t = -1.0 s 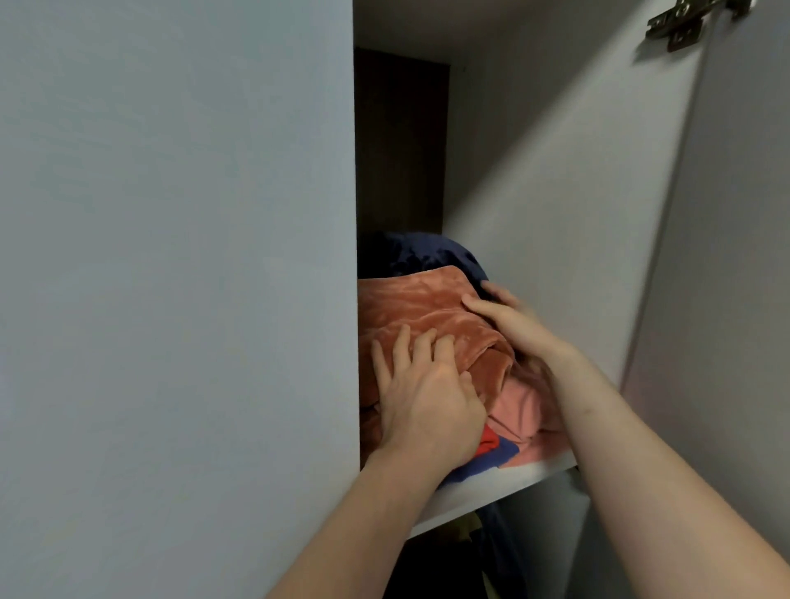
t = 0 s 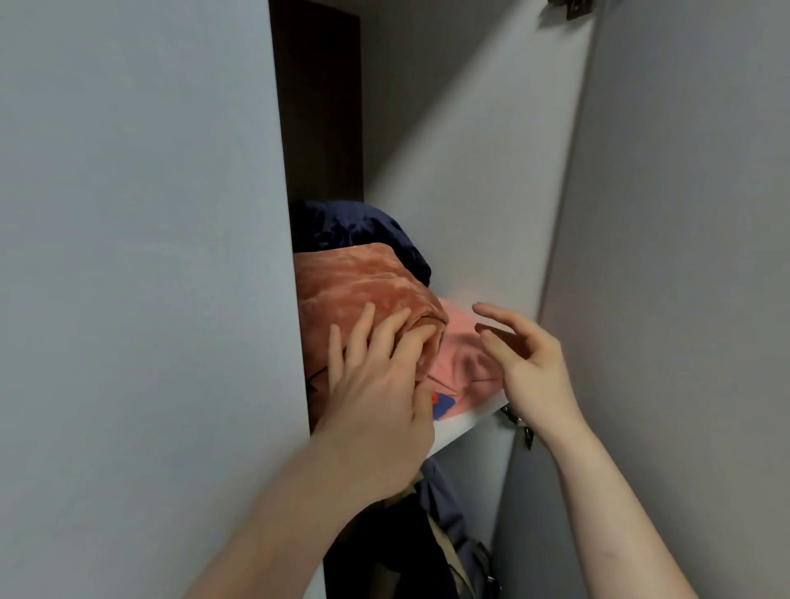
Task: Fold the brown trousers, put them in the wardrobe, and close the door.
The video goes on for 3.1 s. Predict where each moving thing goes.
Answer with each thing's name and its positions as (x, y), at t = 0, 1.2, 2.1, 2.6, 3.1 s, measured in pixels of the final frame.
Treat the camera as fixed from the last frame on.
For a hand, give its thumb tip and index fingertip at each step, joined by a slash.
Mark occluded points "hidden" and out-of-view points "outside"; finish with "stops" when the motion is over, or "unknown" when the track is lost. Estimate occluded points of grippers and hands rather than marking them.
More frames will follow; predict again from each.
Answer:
white wardrobe door: (679, 309) (784, 388) (508, 365) (453, 362) (436, 372)
left hand: (418, 380)/(439, 322) (376, 581)/(402, 526) outside outside/(228, 576) outside/(238, 559)
right hand: (485, 336)/(475, 310) outside (363, 590)/(418, 510) (332, 550)/(373, 476) (333, 527)/(358, 458)

